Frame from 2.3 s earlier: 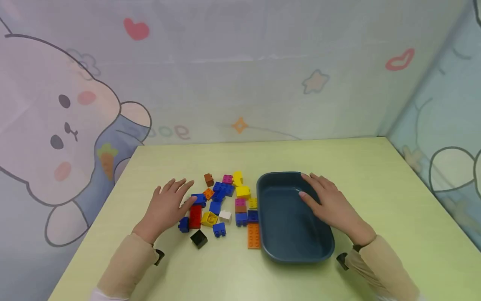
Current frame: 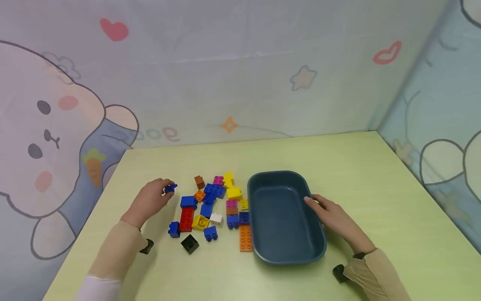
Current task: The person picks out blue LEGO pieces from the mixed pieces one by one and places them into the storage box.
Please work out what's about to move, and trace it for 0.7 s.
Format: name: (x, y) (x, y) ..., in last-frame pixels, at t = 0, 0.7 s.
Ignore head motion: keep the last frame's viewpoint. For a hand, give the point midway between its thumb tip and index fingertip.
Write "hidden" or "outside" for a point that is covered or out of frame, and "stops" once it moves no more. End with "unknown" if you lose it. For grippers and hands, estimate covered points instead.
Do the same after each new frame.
small flat blue LEGO piece: (170, 189) (222, 146)
left hand: (186, 188) (234, 150)

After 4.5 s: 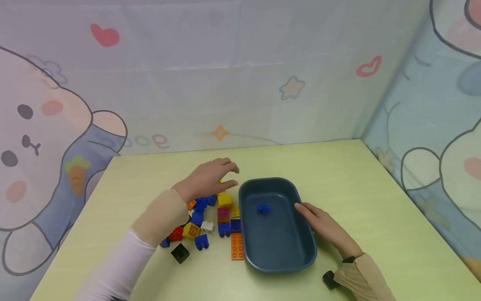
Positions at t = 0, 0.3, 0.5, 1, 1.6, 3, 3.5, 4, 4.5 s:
medium blue LEGO brick: (178, 211) (178, 211) (178, 211) (178, 211) (178, 211) (179, 209) (175, 199) (194, 187) (223, 181)
left hand: (244, 178) (226, 175) (212, 181) (188, 198) (189, 207) (193, 204) (189, 195) (206, 183) (234, 177)

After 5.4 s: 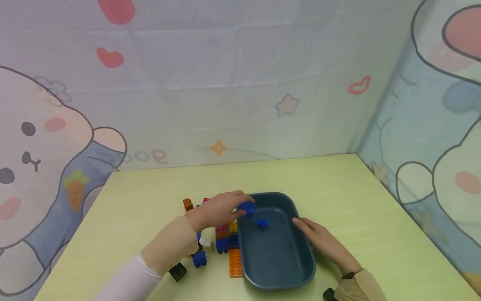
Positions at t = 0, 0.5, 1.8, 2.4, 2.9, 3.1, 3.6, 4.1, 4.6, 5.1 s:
medium blue LEGO brick: (247, 208) (255, 219) (260, 232) (257, 230) stops
left hand: (256, 204) (264, 215) (267, 227) (264, 214) (235, 202) (223, 203) (216, 215) (214, 218) (214, 218) (214, 212)

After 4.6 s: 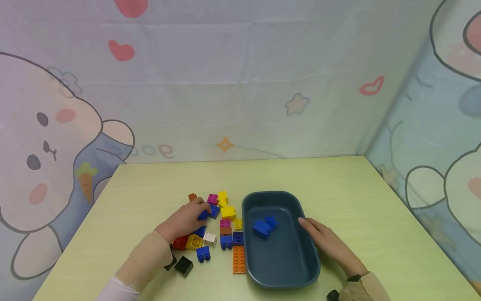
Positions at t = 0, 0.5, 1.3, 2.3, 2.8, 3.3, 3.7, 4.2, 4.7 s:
square blue LEGO brick: (203, 215) (203, 209) (218, 198) (261, 213) (279, 234) (289, 258) (287, 260) stops
left hand: (218, 215) (219, 209) (233, 197) (271, 213) (287, 232) (298, 255) (297, 259) (297, 250) (292, 238)

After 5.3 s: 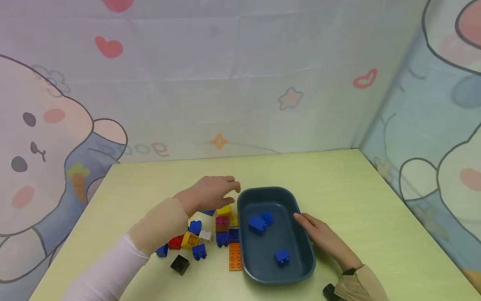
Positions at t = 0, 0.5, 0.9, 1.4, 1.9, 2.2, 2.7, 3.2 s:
long blue LEGO brick: (207, 212) (207, 212) (207, 212) (209, 207) (209, 206) (209, 206) (201, 179) (214, 174)
left hand: (243, 196) (220, 192) (221, 205) (220, 205) (219, 205) (220, 204) (214, 181) (225, 176)

